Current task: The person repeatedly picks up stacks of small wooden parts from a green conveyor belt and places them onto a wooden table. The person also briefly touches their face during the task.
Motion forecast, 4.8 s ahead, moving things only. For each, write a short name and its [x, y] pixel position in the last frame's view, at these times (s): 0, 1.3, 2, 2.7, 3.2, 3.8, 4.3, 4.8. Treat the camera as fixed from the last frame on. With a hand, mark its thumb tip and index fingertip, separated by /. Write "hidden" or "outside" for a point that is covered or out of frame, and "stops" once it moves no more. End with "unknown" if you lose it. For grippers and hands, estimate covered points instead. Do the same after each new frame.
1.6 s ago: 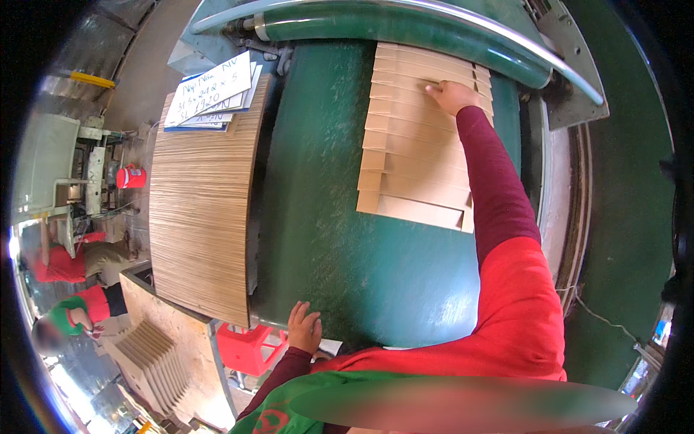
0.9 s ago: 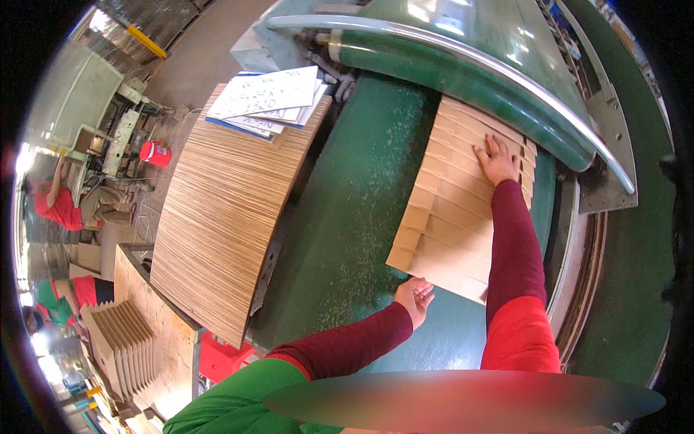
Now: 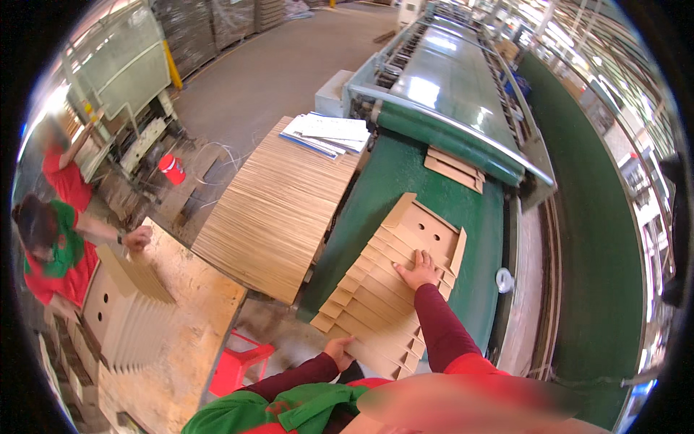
stack of folded brown cardboard lids: [390, 284] [409, 260] [403, 280] [175, 294] [60, 313] [100, 308] [118, 303] [110, 282]
left hand: [351, 337]/[355, 334] [413, 238]/[413, 243] [293, 310]/[293, 306] [173, 388]/[167, 391] [174, 388]/[167, 392] [176, 390]/[169, 393] [175, 392]/[168, 395] [171, 393]/[164, 397]
right hand: [396, 266]/[420, 251] [427, 262]/[444, 238] [441, 276]/[451, 243] [283, 270]/[279, 242] [73, 312]/[75, 300] [118, 316]/[128, 314] [125, 311]/[136, 305] [121, 288]/[139, 270]

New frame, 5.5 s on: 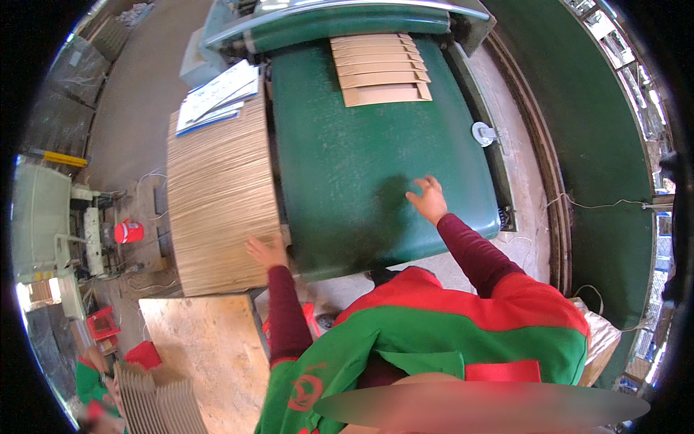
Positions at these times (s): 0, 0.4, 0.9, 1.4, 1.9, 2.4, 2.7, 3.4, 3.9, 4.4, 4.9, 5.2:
stack of folded brown cardboard lids: [381, 69] [381, 69] [381, 69] [381, 69] [381, 69] [381, 69] [381, 69] [377, 89] [372, 89] [366, 163] [362, 230] [378, 161]
right hand: [407, 195]/[414, 183] [372, 113]/[380, 92] [366, 81]/[380, 70] [367, 59]/[376, 60] [362, 53]/[375, 51] [363, 53]/[375, 50] [363, 55]/[375, 52] [362, 43]/[370, 35] [360, 46]/[371, 37] [363, 106]/[380, 95] [372, 144]/[388, 120] [391, 100]/[400, 84]

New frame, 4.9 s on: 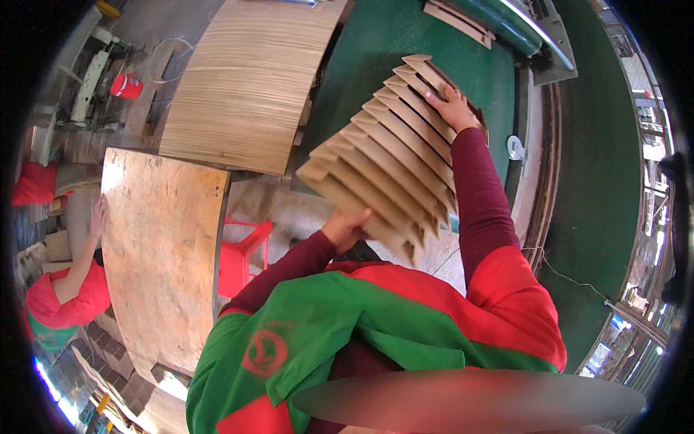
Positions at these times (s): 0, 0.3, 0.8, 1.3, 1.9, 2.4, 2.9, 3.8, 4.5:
stack of folded brown cardboard lids: [393, 154] [437, 104] [436, 99] [427, 133] [99, 240] [123, 278] [138, 243] [130, 242] [114, 275]
left hand: [368, 211]/[373, 196] [440, 110]/[436, 114] [417, 90]/[439, 104] [378, 132]/[382, 136] [187, 247]/[194, 240] [191, 335]/[194, 328] [155, 312]/[160, 299] [163, 286]/[170, 270] [124, 309]/[124, 285]
right hand: [426, 95]/[447, 86] [465, 70]/[476, 65] [451, 113]/[466, 75] [452, 128]/[456, 98] [170, 193]/[141, 135] [166, 260]/[152, 268] [125, 276]/[103, 253] [160, 182]/[171, 182] [120, 183]/[136, 187]

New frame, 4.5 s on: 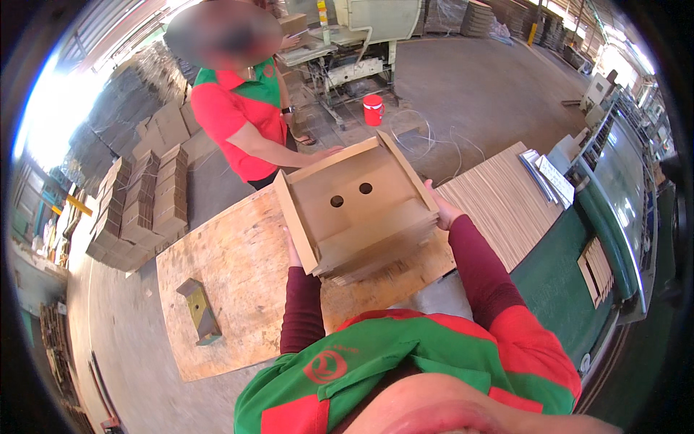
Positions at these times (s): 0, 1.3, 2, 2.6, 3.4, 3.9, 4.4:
stack of folded brown cardboard lids: [356, 208] [375, 215] stops
left hand: [283, 228]/[301, 217] [446, 263]/[447, 239] [432, 249]/[424, 237] [463, 279]/[449, 246] [436, 277]/[432, 240] [429, 281]/[428, 242] [419, 284]/[420, 245]
right hand: [428, 179]/[409, 191] [527, 339]/[525, 340] [549, 354]/[538, 359] [543, 361]/[528, 366] [531, 368]/[521, 374] [566, 300]/[577, 303] [582, 283]/[589, 285]

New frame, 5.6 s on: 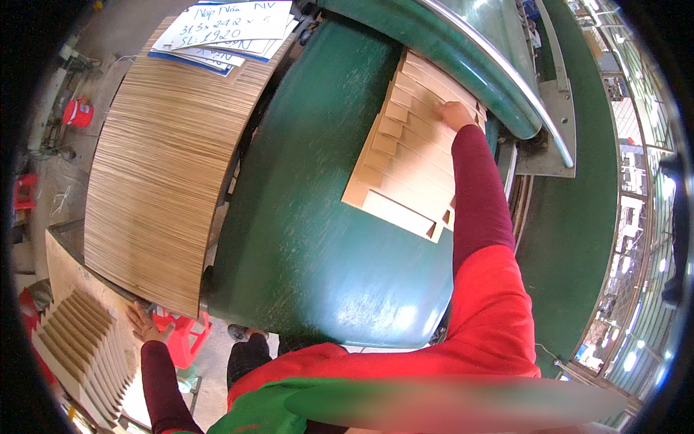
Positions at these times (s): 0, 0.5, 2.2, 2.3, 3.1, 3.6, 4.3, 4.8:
stack of folded brown cardboard lids: [412, 146] [403, 151] [367, 307] [370, 305] [330, 332] [282, 381] hidden [63, 370]
left hand: [168, 327]/[133, 302] [170, 332]/[131, 309] [353, 267]/[353, 258] [357, 258]/[356, 250] [332, 295]/[340, 270] [164, 352]/[160, 340] [150, 388]/[144, 390] [150, 390]/[145, 391]
right hand: [430, 106]/[439, 104] [435, 84]/[442, 79] [424, 187]/[440, 175] [424, 187]/[439, 178] [380, 297]/[396, 259] [365, 333]/[379, 300] unknown

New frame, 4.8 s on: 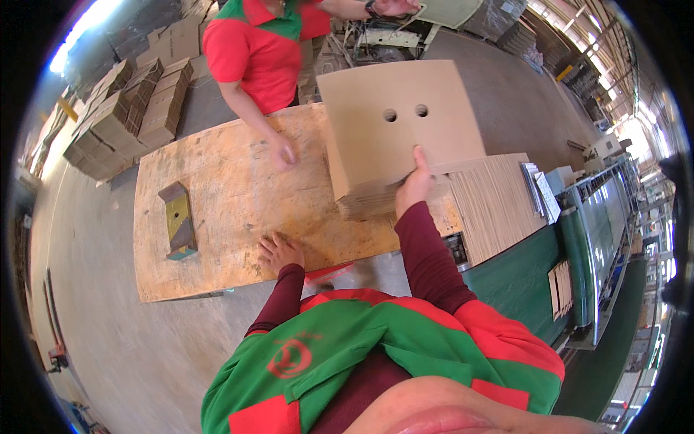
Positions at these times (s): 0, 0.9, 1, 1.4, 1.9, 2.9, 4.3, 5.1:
stack of folded brown cardboard lids: [399, 122] [395, 139] [395, 142] [395, 138] [405, 135] [482, 30] stops
left hand: [289, 241]/[272, 233] [341, 210]/[337, 185] [338, 212]/[338, 190] [330, 205]/[332, 189] [297, 229]/[298, 227] [441, 241]/[429, 210] unknown
right hand: [421, 146]/[423, 152] [412, 150]/[407, 149] [411, 152]/[406, 152] [407, 149]/[401, 148] [415, 140]/[414, 159] [497, 345]/[499, 360] [475, 348]/[488, 368] [553, 393]/[555, 378]

